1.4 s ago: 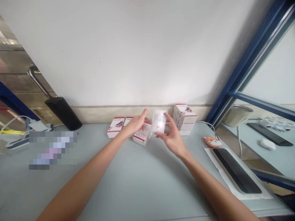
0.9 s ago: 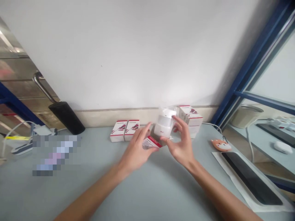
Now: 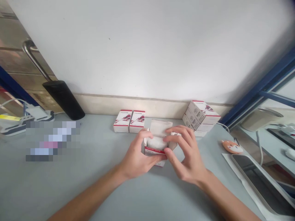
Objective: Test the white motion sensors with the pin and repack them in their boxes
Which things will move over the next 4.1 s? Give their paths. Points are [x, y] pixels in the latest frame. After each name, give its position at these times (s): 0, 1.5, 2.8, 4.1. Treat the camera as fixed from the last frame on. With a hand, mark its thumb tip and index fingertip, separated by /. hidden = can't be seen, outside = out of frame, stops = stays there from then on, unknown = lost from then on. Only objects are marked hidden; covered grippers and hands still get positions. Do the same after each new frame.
red and white sensor box: [156, 153] [147, 149] [156, 139] [165, 152]
left hand: [165, 157]/[154, 141] [138, 133]/[144, 131] [158, 148]/[162, 141] [161, 147]/[158, 138]
right hand: [168, 149]/[166, 144] [158, 136]/[145, 140] [180, 139]/[165, 135] [171, 136]/[170, 118]

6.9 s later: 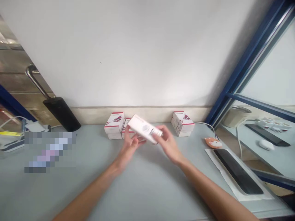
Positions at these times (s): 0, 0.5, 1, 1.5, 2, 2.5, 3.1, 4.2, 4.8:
red and white sensor box: [145, 129] [144, 140] [149, 139] [144, 138] [146, 143] [147, 145] [149, 137] stops
white motion sensor with antenna: hidden hidden hidden hidden hidden [162, 130] [167, 122] [148, 151] [154, 159]
clear plastic bag: hidden hidden hidden hidden hidden [163, 128] [168, 120] [157, 125] [157, 125]
left hand: [138, 136]/[133, 123] [145, 148]/[140, 128] [145, 149]/[149, 140] [141, 145]/[142, 128] [142, 147]/[149, 137] [150, 149]/[148, 133] [153, 130]/[152, 124] [143, 147]/[150, 140] [150, 153]/[161, 149]
right hand: [156, 132]/[157, 131] [149, 145]/[149, 133] [168, 131]/[162, 126] [155, 140]/[152, 138] [157, 140]/[154, 142] [173, 121]/[170, 124] [176, 118]/[179, 118] [156, 131]/[157, 145] [191, 110]/[189, 117]

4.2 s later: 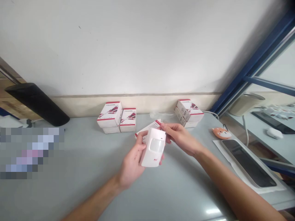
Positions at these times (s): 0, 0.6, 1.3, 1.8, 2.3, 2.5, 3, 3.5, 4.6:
white motion sensor with antenna: [153, 148] [161, 157] [151, 161] [153, 158] [150, 159] [147, 157] [135, 141] [139, 149] [142, 148]
clear plastic bag: [160, 115] [160, 115] [160, 115] [160, 115] [160, 115] [160, 115] [160, 115] [169, 101] [152, 119]
left hand: [148, 144]/[155, 134] [155, 149]/[167, 144] [145, 154]/[160, 151] [146, 153]/[161, 150] [144, 151]/[159, 146] [140, 148]/[155, 145] [130, 139]/[144, 137] [132, 143]/[148, 140] [134, 141]/[144, 134]
right hand: [162, 124]/[163, 139] [205, 97]/[201, 106] [214, 96]/[207, 104] [203, 101]/[203, 98] [188, 107]/[186, 111] [168, 122]/[167, 127] [171, 120]/[165, 112] [172, 107]/[169, 108] [151, 135]/[148, 129]

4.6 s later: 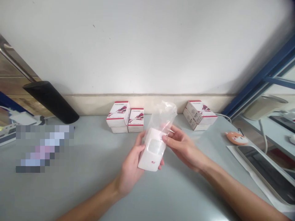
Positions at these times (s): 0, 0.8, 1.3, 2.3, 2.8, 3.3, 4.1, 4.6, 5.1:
red and white sensor box: [165, 133] [165, 133] [165, 133] [165, 133] [165, 133] [165, 133] [162, 133] [170, 132] [167, 141]
white motion sensor with antenna: [153, 150] [173, 158] [174, 157] [158, 135] [153, 143] [178, 111] [182, 115] [181, 108] [164, 122]
clear plastic bag: [163, 119] [175, 148] [174, 154] [159, 135] [154, 144] [177, 112] [180, 113] [178, 106] [161, 120]
left hand: [145, 142]/[154, 135] [177, 176]/[170, 148] [180, 176]/[173, 149] [153, 147]/[142, 122] [151, 149]/[148, 129] [161, 104]/[173, 115] [180, 134]/[168, 125] [179, 138]/[170, 120] [183, 146]/[163, 129]
right hand: [164, 137]/[159, 130] [181, 170]/[173, 161] [173, 175]/[168, 159] [175, 139]/[178, 143] [174, 135]/[175, 143] [194, 117]/[191, 119] [184, 119]/[181, 118] [187, 124]/[183, 114] [178, 135]/[173, 121]

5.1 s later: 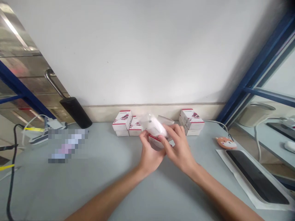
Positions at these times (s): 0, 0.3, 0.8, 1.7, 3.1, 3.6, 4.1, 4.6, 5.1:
red and white sensor box: [157, 141] [154, 146] [154, 145] [156, 143] [134, 120] [137, 119] stops
red and white sensor box: [196, 120] [196, 120] [196, 120] [196, 120] [196, 120] [196, 118] [179, 119] [159, 135] [163, 144]
left hand: [168, 145]/[153, 132] [150, 130]/[143, 120] [155, 134]/[150, 121] [154, 138]/[151, 127] unknown
right hand: [162, 136]/[159, 125] [162, 137]/[161, 131] [164, 136]/[167, 123] [163, 136]/[164, 132] [134, 130]/[129, 124] [182, 114]/[185, 108] [177, 126]/[183, 117] [167, 136]/[163, 129] [167, 126]/[164, 129]

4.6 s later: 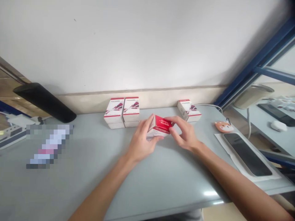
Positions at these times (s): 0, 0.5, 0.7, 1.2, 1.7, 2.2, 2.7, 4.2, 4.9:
red and white sensor box: [159, 126] [165, 138] [158, 133] [156, 135] [156, 139] [156, 140] [153, 136] [153, 131] [162, 132]
small bag of mounting parts: hidden hidden hidden hidden [159, 138] [165, 130] [164, 124] [165, 124] hidden
left hand: [160, 136]/[153, 115] [160, 143]/[169, 139] [158, 140]/[162, 134] [159, 139]/[159, 132] [159, 139]/[158, 141] [160, 139]/[156, 139] [156, 135]/[153, 140] [156, 136]/[154, 138] [154, 140]/[166, 141]
right hand: [170, 128]/[165, 120] [170, 117]/[165, 119] [176, 130]/[170, 126] [168, 136]/[161, 131] [169, 136]/[161, 130] [171, 134]/[169, 130] [171, 122]/[168, 120] [175, 122]/[173, 124] [172, 125]/[170, 126]

